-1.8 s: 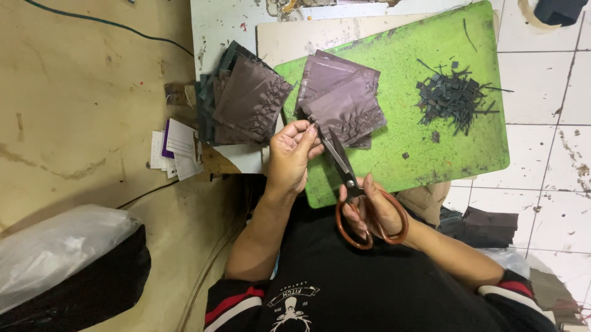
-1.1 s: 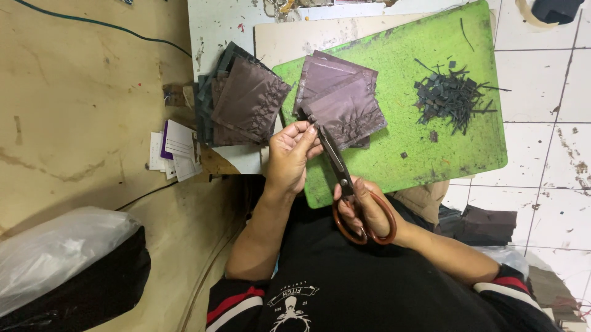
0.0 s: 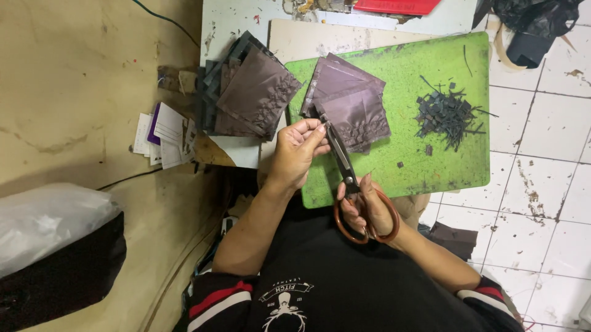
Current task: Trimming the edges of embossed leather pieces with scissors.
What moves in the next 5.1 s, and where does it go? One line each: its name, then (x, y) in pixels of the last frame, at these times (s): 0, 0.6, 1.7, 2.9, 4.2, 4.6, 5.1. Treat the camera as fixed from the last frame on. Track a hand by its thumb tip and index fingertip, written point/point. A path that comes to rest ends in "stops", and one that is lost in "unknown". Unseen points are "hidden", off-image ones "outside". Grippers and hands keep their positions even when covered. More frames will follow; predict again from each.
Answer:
large scissors with red-brown handles: (351, 185) (350, 183) (351, 181) (350, 178) (352, 176) (358, 176) (385, 170)
right hand: (366, 173)/(336, 194) (362, 172)/(337, 193) (361, 171)/(338, 193) (358, 168)/(338, 191) (364, 169)/(340, 190) (371, 166)/(345, 186) (406, 157)/(370, 176)

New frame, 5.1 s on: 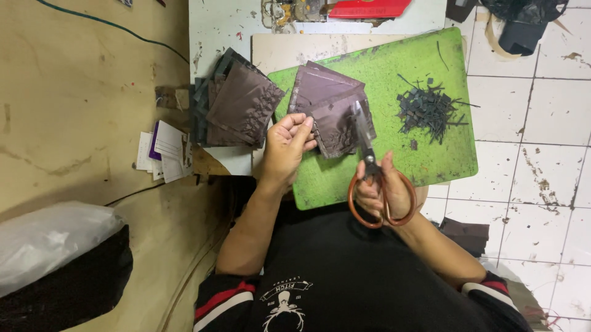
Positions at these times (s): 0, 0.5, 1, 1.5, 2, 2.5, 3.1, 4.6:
large scissors with red-brown handles: (372, 167) (387, 153) (392, 146) (378, 150) (391, 148) (421, 144) (446, 156) (398, 124)
brown embossed leather piece: (341, 124) (336, 115) (352, 106) (253, 91) (249, 93) (244, 94) stops
brown embossed leather piece: (319, 92) (319, 92) (319, 92) (319, 92) (319, 92) (319, 92) (319, 92) (334, 126)
left hand: (307, 121)/(309, 120) (311, 120)/(307, 114) (330, 115)/(327, 98) (224, 110)/(210, 99) (221, 107)/(198, 86) (332, 134)/(328, 114) (398, 147)/(407, 110) (319, 128)/(315, 123)
right hand: (391, 153)/(358, 174) (406, 142)/(370, 158) (408, 131)/(375, 144) (387, 137)/(361, 156) (404, 135)/(376, 150) (437, 140)/(401, 150) (468, 151)/(427, 155) (368, 131)/(380, 118)

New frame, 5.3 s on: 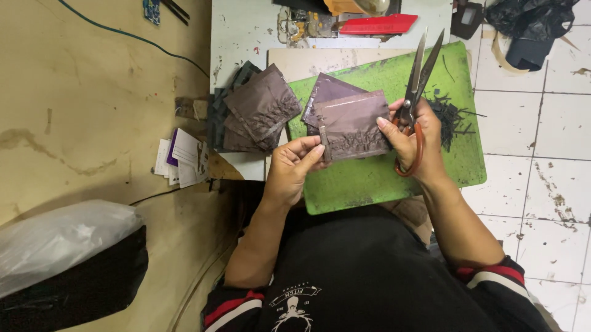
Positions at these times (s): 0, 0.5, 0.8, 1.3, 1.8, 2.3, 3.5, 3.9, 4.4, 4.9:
large scissors with red-brown handles: (407, 112) (400, 117) (377, 137) (354, 149) (357, 142) (360, 142) (353, 145) (360, 138) (357, 140) (355, 143)
brown embossed leather piece: (355, 125) (350, 120) (345, 119) (345, 122) (343, 123) (346, 121) stops
left hand: (322, 148)/(323, 139) (326, 145)/(327, 140) (327, 150)/(328, 143) (335, 154)/(337, 147) (333, 150)/(334, 145) (334, 151)/(336, 146) (330, 147)/(334, 146) (327, 145)/(332, 145) (328, 143)/(334, 138) (332, 146)/(337, 141)
right hand: (379, 119)/(391, 107) (367, 118)/(387, 105) (362, 139)/(375, 131) (339, 153)/(346, 145) (342, 150)/(346, 140) (341, 147)/(350, 137) (339, 147)/(346, 138) (342, 142)/(348, 132) stops

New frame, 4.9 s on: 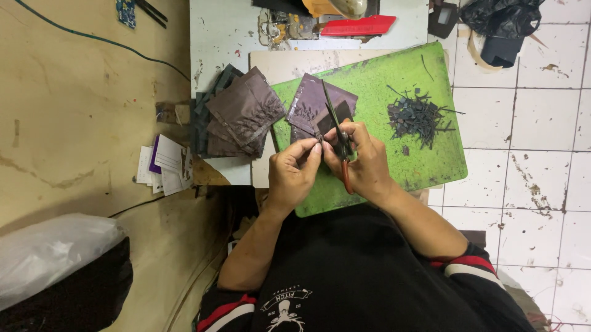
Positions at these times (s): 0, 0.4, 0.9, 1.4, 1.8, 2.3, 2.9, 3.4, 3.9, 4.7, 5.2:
large scissors with red-brown handles: (342, 144) (344, 137) (345, 134) (337, 140) (345, 131) (352, 154) (338, 186) (335, 184) stops
brown embossed leather piece: (334, 124) (333, 124) (335, 123) (336, 121) (333, 125) (319, 116) (328, 111) (329, 114) (327, 113) (332, 112) (333, 110)
left hand: (319, 148)/(323, 143) (314, 145)/(318, 143) (315, 143)/(317, 137) (317, 142)/(319, 136) (312, 138)/(315, 136) (284, 121)/(289, 119) (289, 118)/(292, 119) (292, 121)/(296, 119) stops
right hand: (324, 143)/(330, 134) (324, 142)/(330, 134) (327, 140)/(333, 128) (325, 138)/(332, 133) (323, 135)/(331, 127) (348, 156)/(335, 168) (356, 179)/(327, 197) (349, 177)/(322, 194) (354, 176)/(325, 194) (345, 177)/(324, 194) (345, 176)/(325, 195)

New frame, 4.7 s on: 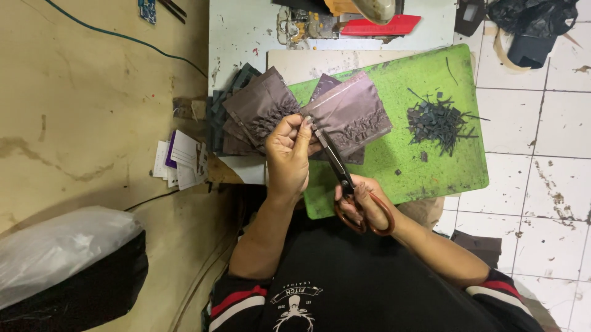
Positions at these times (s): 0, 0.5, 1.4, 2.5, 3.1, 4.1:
large scissors with red-brown handles: (348, 187) (348, 185) (349, 184) (352, 179) (355, 177) (485, 122)
brown embossed leather piece: (348, 113) (349, 113) (353, 118) (355, 120) (362, 122) (423, 125)
left hand: (305, 122)/(310, 123) (308, 120)/(312, 121) (315, 125)/(319, 127) (320, 125)/(327, 126) (328, 125)/(335, 126) (370, 125)/(378, 108)
right hand: (359, 181)/(335, 197) (358, 180)/(337, 197) (359, 178)/(336, 195) (365, 170)/(336, 190) (367, 171)/(342, 189) (450, 125)/(471, 119)

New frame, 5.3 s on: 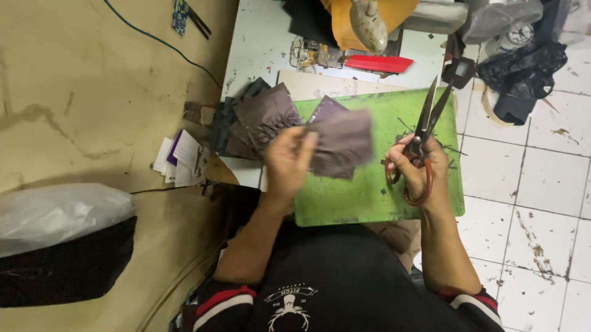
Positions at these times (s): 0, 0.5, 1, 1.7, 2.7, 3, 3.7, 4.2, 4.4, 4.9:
large scissors with red-brown handles: (416, 148) (414, 157) (418, 163) (389, 162) (397, 155) (418, 135) (414, 134) (358, 159) (353, 162) (363, 154)
brown embossed leather piece: (340, 138) (266, 114) stops
brown embossed leather piece: (327, 109) (327, 109) (327, 109) (327, 109) (354, 125) (361, 141) (355, 136) (341, 128) stops
left hand: (316, 135)/(314, 129) (328, 94)/(326, 82) (334, 88)/(329, 74) (331, 116)/(319, 101) (330, 121)/(320, 118) (310, 127)/(323, 127) (325, 159)/(328, 153) (332, 163)/(334, 159) stops
right hand: (388, 151)/(399, 141) (387, 161)/(397, 150) (393, 167)/(404, 158) (379, 172)/(387, 155) (368, 154)/(390, 144) (387, 139)/(402, 133) (383, 134)/(400, 131) (333, 165)/(345, 152) (340, 162)/(346, 156) (342, 157)/(349, 150)

